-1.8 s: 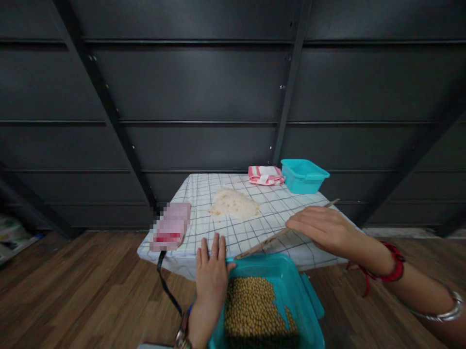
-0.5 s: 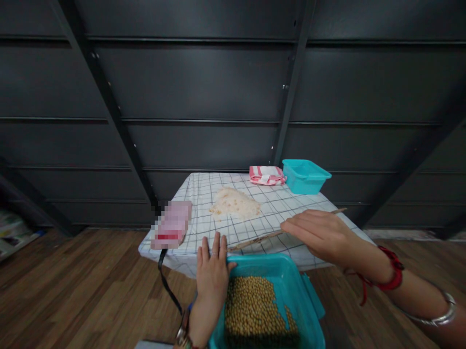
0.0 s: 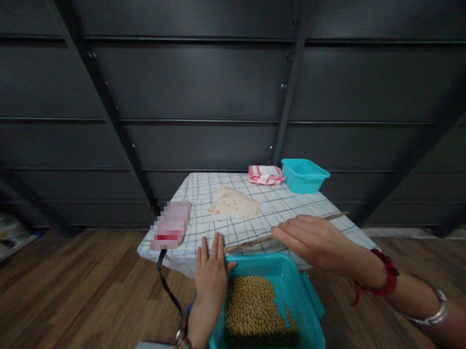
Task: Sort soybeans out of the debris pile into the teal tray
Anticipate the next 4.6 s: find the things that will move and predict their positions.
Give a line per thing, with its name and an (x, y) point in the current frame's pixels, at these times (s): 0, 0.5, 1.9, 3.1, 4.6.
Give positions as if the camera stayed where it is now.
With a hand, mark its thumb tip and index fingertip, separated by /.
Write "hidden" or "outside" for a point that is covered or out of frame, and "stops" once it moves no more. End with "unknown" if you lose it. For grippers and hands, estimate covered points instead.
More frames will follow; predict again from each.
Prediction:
brown cardboard sheet: (282, 234) (283, 225) (283, 233) (279, 196) (240, 194)
right hand: (286, 236)/(275, 235) (288, 224)/(277, 223) (305, 223)/(289, 225) (293, 194)/(279, 193) (250, 193)/(242, 195)

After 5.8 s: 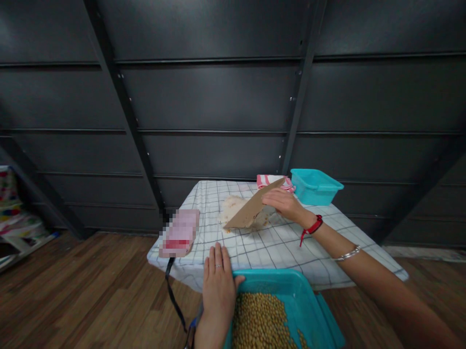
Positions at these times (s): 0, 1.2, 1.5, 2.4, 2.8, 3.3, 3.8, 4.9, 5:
brown cardboard sheet: (253, 207) (251, 206) (259, 212) (264, 215) (260, 221) (262, 221) (265, 222) (274, 230) (279, 234)
right hand: (271, 200)/(260, 204) (263, 205)/(253, 206) (276, 211)/(264, 213) (284, 214)/(272, 215) (280, 219)/(266, 220) (284, 220)/(270, 220) (286, 220)/(273, 222) (300, 231)/(286, 229) (306, 232)/(290, 231)

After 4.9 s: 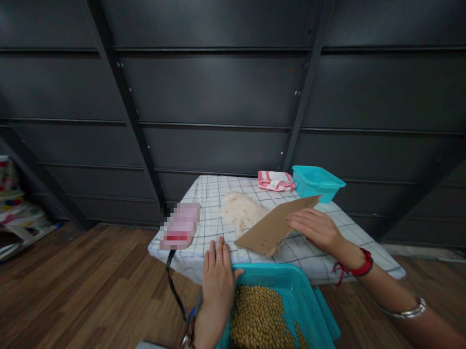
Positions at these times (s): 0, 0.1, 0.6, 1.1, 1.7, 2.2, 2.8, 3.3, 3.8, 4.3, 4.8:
brown cardboard sheet: (275, 226) (280, 230) (280, 228) (280, 237) (298, 272) (291, 225) (269, 201) (270, 203) (270, 195) (274, 202) (275, 208)
right hand: (302, 227)/(287, 225) (307, 228)/(291, 227) (305, 231)/(291, 230) (305, 238)/(290, 238) (345, 287)/(318, 282) (319, 228)/(302, 224) (284, 200)/(272, 200) (287, 204)/(276, 202) (285, 197)/(272, 197) (282, 205)/(272, 206) (289, 210)/(276, 211)

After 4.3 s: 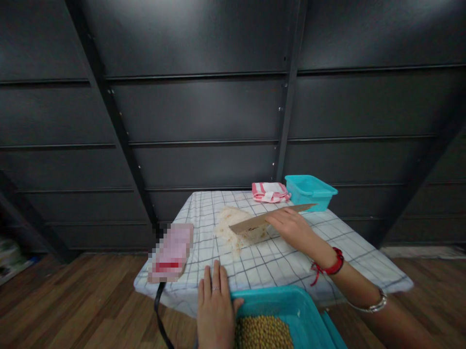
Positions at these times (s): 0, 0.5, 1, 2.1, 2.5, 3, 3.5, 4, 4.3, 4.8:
brown cardboard sheet: (268, 219) (270, 226) (270, 232) (277, 246) (280, 251) (284, 254) (285, 258) (292, 269) (294, 266) (299, 277)
right hand: (276, 222)/(266, 223) (283, 227)/(271, 229) (284, 235)/(270, 237) (299, 249)/(279, 250) (304, 255)/(284, 255) (308, 256)/(290, 257) (311, 258)/(292, 260) (320, 268)/(300, 272) (321, 264)/(301, 267) (324, 279)/(305, 284)

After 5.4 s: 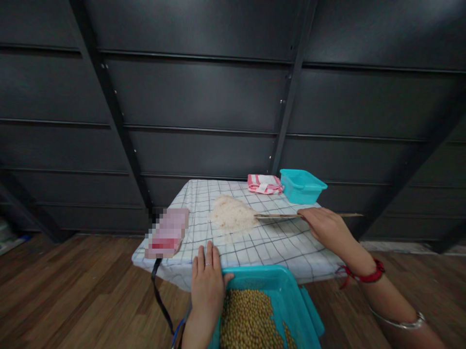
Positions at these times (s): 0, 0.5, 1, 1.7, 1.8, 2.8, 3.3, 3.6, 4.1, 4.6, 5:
brown cardboard sheet: (300, 216) (300, 218) (302, 216) (301, 221) (301, 222) (307, 236) (310, 239) (312, 242) (306, 254) (302, 259) (283, 209)
right hand: (313, 218)/(298, 217) (312, 220)/(296, 218) (312, 217)/(297, 215) (314, 223)/(299, 222) (314, 224)/(298, 222) (328, 240)/(309, 239) (333, 243)/(313, 242) (335, 247)/(315, 245) (323, 257)/(307, 261) (329, 261)/(312, 264) (292, 210)/(282, 210)

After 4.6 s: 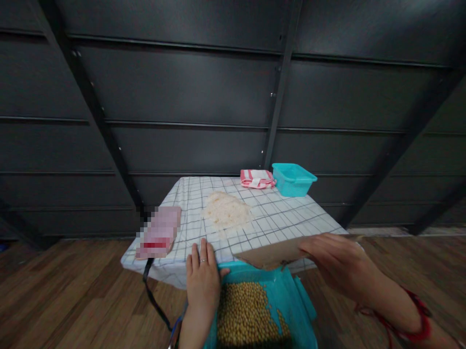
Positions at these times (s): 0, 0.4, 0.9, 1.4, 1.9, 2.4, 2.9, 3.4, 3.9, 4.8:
brown cardboard sheet: (293, 250) (274, 202) (250, 207) (249, 211) (250, 216) (252, 216) (261, 216) (269, 220) (267, 223) (282, 234)
right hand: (317, 250)/(301, 255) (283, 203)/(273, 203) (257, 207)/(248, 209) (257, 211)/(249, 213) (262, 214)/(253, 217) (266, 215)/(254, 218) (277, 217)/(265, 220) (285, 221)/(271, 223) (280, 222)/(267, 225) (301, 232)/(285, 236)

